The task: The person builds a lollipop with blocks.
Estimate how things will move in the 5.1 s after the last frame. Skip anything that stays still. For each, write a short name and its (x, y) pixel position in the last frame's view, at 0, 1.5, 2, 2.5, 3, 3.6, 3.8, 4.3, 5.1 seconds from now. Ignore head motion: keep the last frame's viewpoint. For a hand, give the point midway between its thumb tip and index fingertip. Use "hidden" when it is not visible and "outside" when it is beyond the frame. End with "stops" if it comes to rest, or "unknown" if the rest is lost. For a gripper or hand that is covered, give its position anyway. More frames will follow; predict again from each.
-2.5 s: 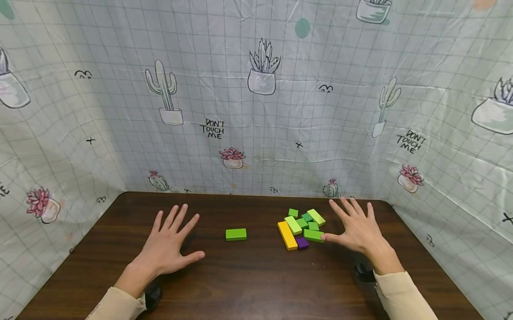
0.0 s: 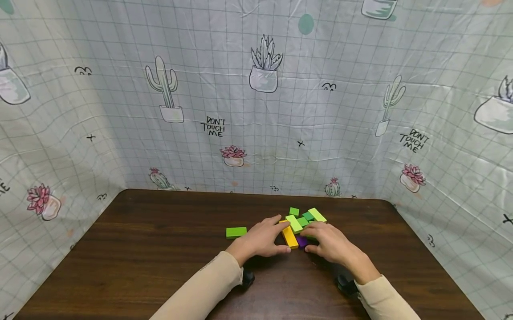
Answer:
long yellow block: (289, 235) (286, 242) (277, 250) (272, 257) (271, 261) (269, 266) stops
small purple block: (302, 241) (302, 244) (300, 244) (300, 243) (299, 243) (290, 241) (287, 239) (278, 238) (268, 239)
left hand: (292, 235) (289, 246) (281, 255) (276, 263) (275, 267) (273, 273) stops
right hand: (303, 242) (302, 243) (301, 243) (299, 243) (298, 244) (290, 240) (287, 238) (279, 236) (270, 236)

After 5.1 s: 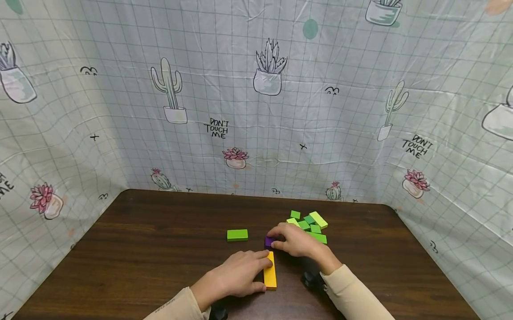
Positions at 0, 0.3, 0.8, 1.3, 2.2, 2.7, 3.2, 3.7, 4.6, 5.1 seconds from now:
right hand: (271, 239) (268, 242) (267, 245) (267, 245) (267, 245) (267, 245) (266, 245) (275, 237) (292, 228) (288, 232)

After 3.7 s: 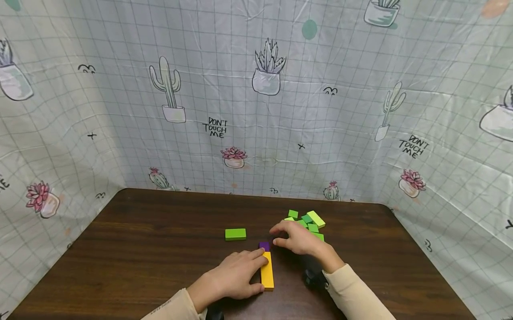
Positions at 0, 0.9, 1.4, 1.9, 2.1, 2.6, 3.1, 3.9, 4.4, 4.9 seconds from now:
pale lime rectangular block: (289, 220) (292, 226) (287, 228) (285, 230) (284, 229) (281, 233) (277, 234) (269, 237) (267, 240) (266, 241)
right hand: (273, 236) (291, 227) (286, 231) (285, 230) (286, 230) (283, 232) (279, 232) (274, 235) (271, 239) (270, 240)

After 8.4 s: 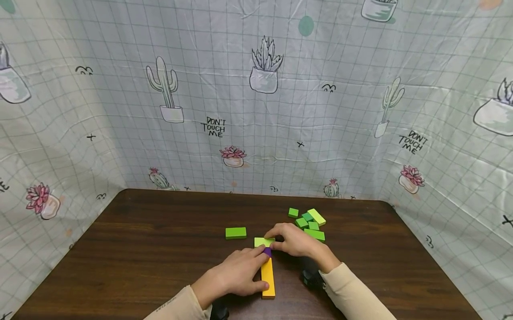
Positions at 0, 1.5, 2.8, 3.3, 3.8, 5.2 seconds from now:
small green cube: (293, 212) (293, 212) (285, 216) (281, 218) (276, 220) (259, 232)
right hand: (269, 240) (290, 210) (283, 216) (279, 217) (276, 219) (259, 229)

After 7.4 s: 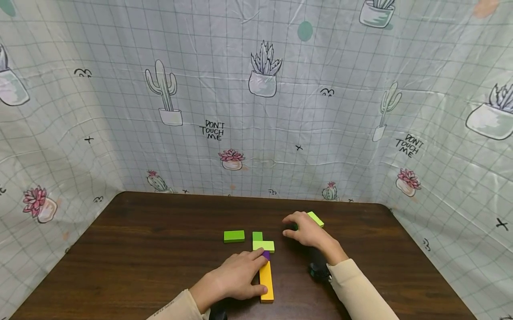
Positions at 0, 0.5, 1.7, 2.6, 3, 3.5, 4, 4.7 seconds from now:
small green cube: hidden (298, 226) (297, 226) (286, 228) (280, 228) (270, 231) (267, 234) (267, 236)
right hand: (285, 227) (295, 224) (297, 225) (287, 227) (281, 227) (272, 229) (269, 233) (269, 234)

